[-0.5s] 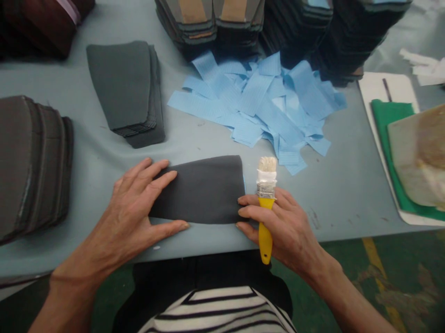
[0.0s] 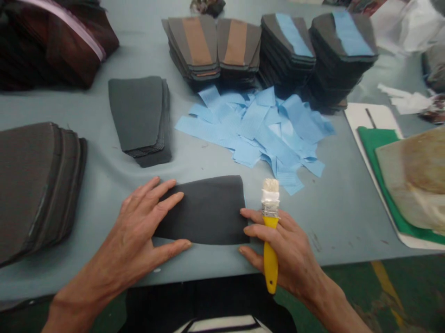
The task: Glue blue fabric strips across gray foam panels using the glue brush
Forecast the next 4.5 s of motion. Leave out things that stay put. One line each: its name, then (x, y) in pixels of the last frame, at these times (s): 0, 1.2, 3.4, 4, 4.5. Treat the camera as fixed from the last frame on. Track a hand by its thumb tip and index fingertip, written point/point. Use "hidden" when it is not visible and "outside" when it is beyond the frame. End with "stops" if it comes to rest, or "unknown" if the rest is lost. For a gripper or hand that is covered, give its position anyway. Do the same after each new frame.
yellow-handled glue brush: (270, 233) (253, 183) hidden outside outside
dark gray foam panel: (203, 212) (206, 213) (168, 218) stops
left hand: (185, 234)/(183, 195) (179, 214)/(179, 184) outside outside/(7, 202) outside
right hand: (244, 242)/(245, 236) (233, 195)/(233, 182) unknown

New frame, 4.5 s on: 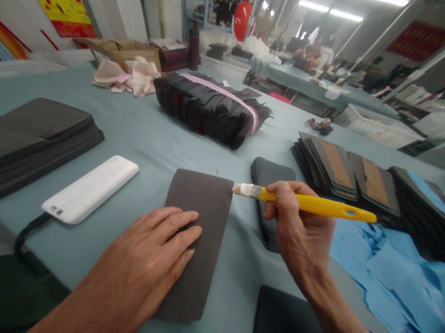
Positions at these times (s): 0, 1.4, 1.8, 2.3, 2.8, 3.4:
yellow-handled glue brush: (303, 203) (307, 232) (305, 300) outside outside (282, 205)
right hand: (277, 180)/(267, 195) (267, 204)/(260, 228) (261, 259)/(252, 287) outside (250, 298)/outside (257, 188)/(252, 208)

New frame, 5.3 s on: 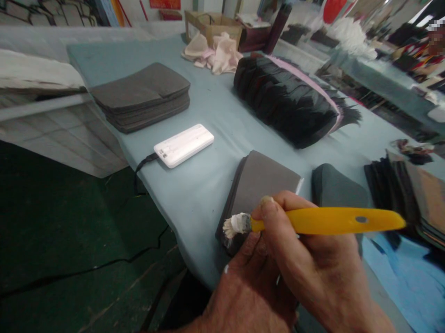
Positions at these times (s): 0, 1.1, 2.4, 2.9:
yellow-handled glue brush: (309, 221) (301, 129) (323, 189) (292, 134)
left hand: (301, 296)/(303, 263) (272, 269)/(296, 248) (286, 293)/(300, 239) (296, 300)/(296, 241)
right hand: (257, 201)/(259, 234) (283, 117)/(274, 138) (294, 165)/(278, 194) (277, 119)/(274, 142)

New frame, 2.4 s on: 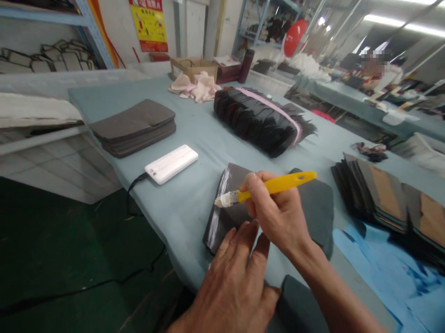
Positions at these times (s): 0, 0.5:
yellow-handled glue brush: (268, 187) (254, 149)
left hand: (264, 284)/(268, 232) (274, 289)/(267, 235)
right hand: (245, 172)/(242, 195) (240, 140)/(243, 156)

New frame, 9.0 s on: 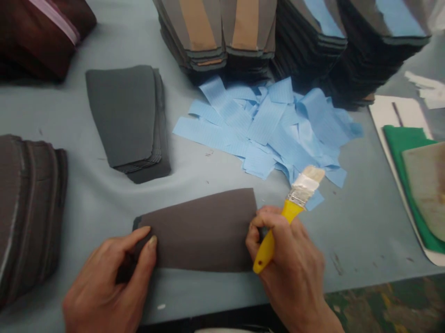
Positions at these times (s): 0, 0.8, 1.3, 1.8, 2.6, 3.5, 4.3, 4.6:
yellow-handled glue brush: (287, 216) (255, 211) (253, 215) (268, 220) (235, 218) (249, 215) (247, 217) (202, 235)
brown-gray fabric panel: (202, 233) (199, 238) (204, 235) (205, 238) (202, 234) (205, 232) (201, 235) (227, 233)
right hand: (260, 224)/(252, 225) (251, 227)/(235, 227) (253, 233)/(233, 231) (233, 234)/(231, 235) (207, 260)/(211, 232) (220, 265)/(223, 229) (221, 270)/(224, 227) (164, 275)/(172, 236)

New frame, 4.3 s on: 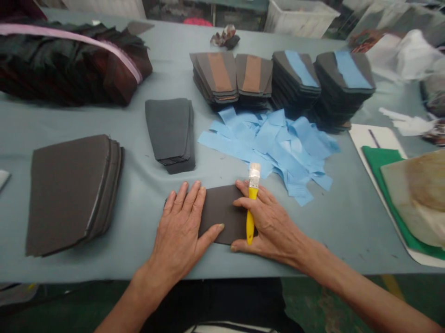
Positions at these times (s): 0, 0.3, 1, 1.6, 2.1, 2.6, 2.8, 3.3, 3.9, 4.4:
yellow-handled glue brush: (252, 203) (220, 204) (244, 196) (241, 194) (243, 196) (234, 199) (229, 200) (214, 203) (198, 205) (194, 208)
brown-gray fabric panel: (216, 215) (236, 211) (217, 212) (216, 212) (209, 217) (219, 215) stops
left hand: (220, 222)/(206, 188) (205, 220)/(209, 190) (220, 223)/(206, 188) (210, 218)/(206, 187) (141, 217)/(157, 182) (99, 270)/(130, 217) (189, 254)/(193, 231) (233, 247)/(225, 216) (231, 245)/(230, 221) (230, 244)/(230, 221)
right hand: (229, 245)/(234, 207) (193, 226)/(202, 199) (215, 215)/(227, 190) (219, 210)/(226, 191) (219, 212)/(227, 193) unknown

